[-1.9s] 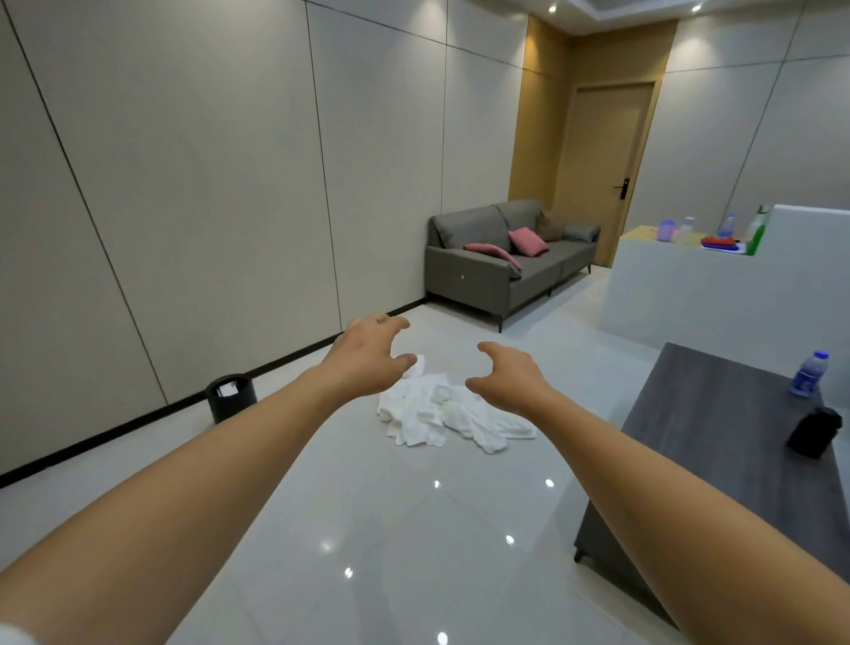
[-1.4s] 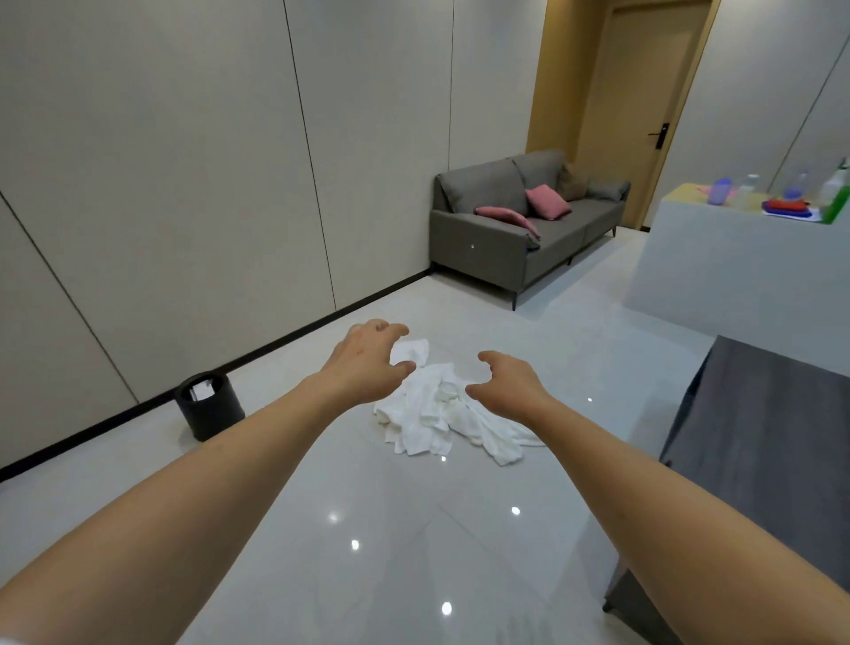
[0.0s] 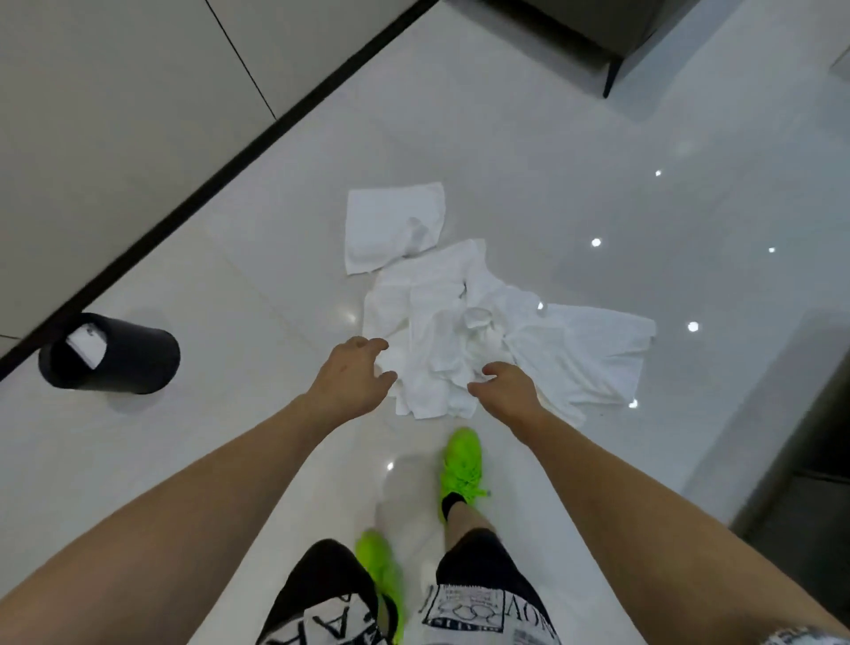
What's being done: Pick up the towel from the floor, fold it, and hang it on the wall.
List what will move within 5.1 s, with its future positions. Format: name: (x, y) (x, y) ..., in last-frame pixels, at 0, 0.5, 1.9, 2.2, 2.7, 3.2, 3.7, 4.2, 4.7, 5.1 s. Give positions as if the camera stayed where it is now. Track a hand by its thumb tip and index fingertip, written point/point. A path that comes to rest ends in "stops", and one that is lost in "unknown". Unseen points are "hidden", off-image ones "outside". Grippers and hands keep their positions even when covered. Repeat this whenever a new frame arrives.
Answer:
white towel: (433, 350) (433, 350) (526, 229) (693, 162) outside hidden hidden hidden hidden outside
left hand: (392, 370)/(381, 342) (402, 364)/(396, 353) (566, 77)/(566, 93) outside unknown
right hand: (467, 386)/(482, 370) (442, 376)/(453, 387) (521, 185)/(579, 175) outside unknown

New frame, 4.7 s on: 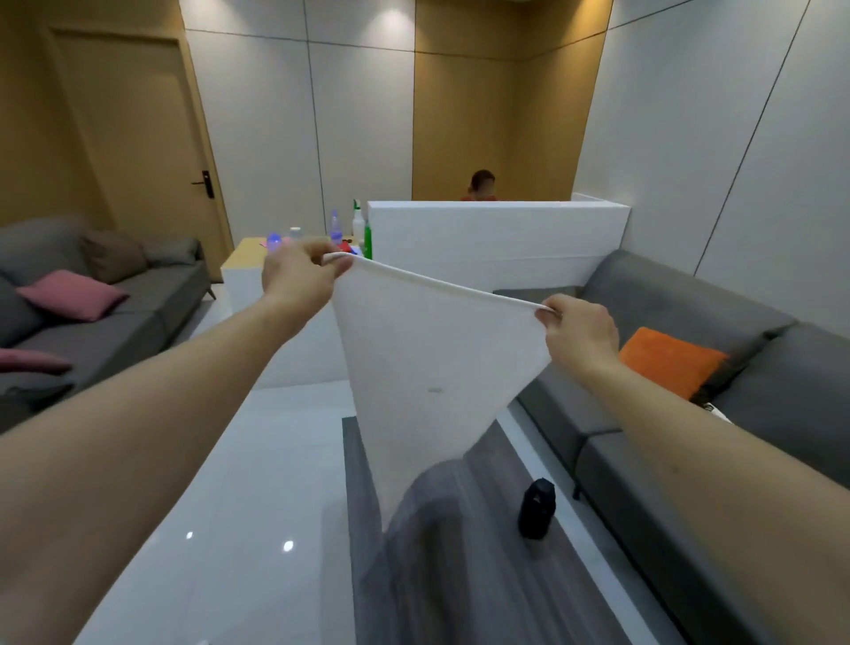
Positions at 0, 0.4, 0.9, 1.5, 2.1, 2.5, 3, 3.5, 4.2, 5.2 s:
white towel: (428, 366) (521, 497) outside outside (522, 474) (527, 415) outside outside outside outside
left hand: (348, 253)/(345, 253) (435, 465)/(434, 469) outside outside (420, 314)/(409, 321) (426, 344)/(416, 347) outside outside outside outside
right hand: (545, 307)/(543, 317) (603, 477)/(600, 481) outside outside (589, 331)/(583, 338) (613, 363)/(607, 370) outside outside outside outside

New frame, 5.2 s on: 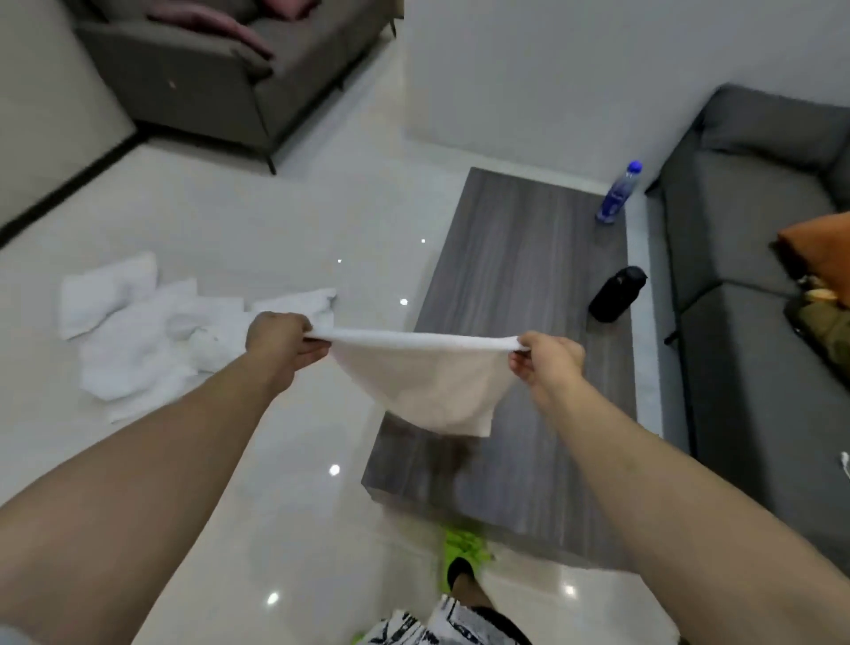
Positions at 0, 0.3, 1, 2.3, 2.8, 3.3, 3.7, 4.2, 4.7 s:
white towel: (428, 379) (200, 300) hidden hidden hidden hidden hidden hidden hidden
left hand: (307, 330)/(307, 325) outside unknown
right hand: (517, 342)/(534, 341) (348, 211)/(331, 172) outside unknown

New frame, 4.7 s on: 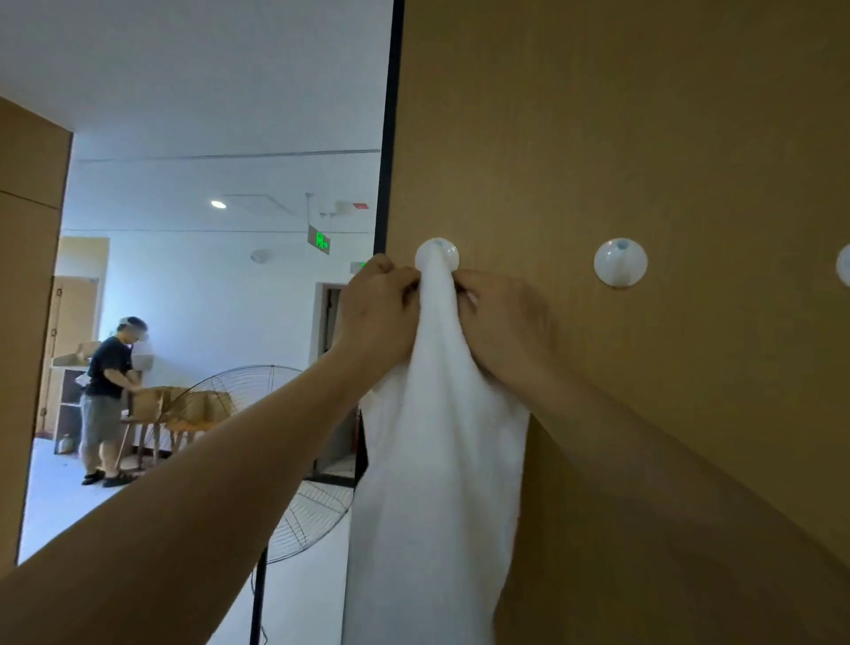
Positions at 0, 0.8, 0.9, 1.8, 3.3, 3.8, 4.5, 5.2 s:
white towel: (436, 465) (306, 510) (285, 510) (31, 584) hidden hidden hidden hidden
left hand: (414, 286)/(414, 304) (390, 393)/(410, 387) (362, 381)/(400, 386) unknown
right hand: (456, 278)/(445, 302) (417, 408)/(419, 416) (434, 406)/(432, 422) unknown

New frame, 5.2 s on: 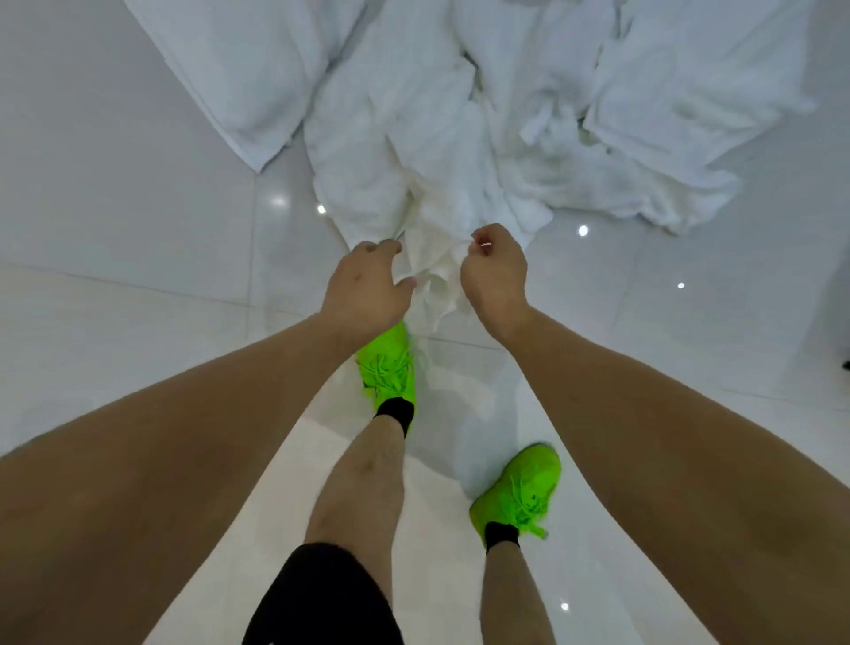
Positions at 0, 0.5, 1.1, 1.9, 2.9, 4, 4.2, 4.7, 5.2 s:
white towel: (452, 213) outside hidden hidden hidden outside outside outside outside

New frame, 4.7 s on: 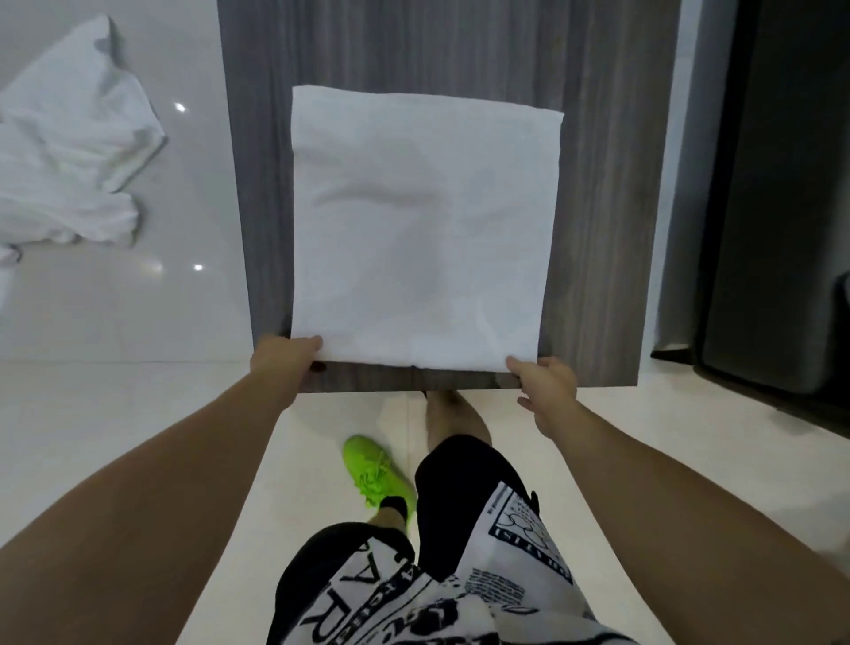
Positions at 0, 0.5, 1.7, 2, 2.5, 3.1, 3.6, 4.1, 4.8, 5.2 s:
white towel: (422, 233) (371, 314) hidden hidden hidden hidden hidden hidden hidden hidden
left hand: (324, 337)/(304, 348) (206, 376)/(173, 314) unknown
right hand: (507, 360)/(520, 367) (540, 367)/(538, 329) unknown

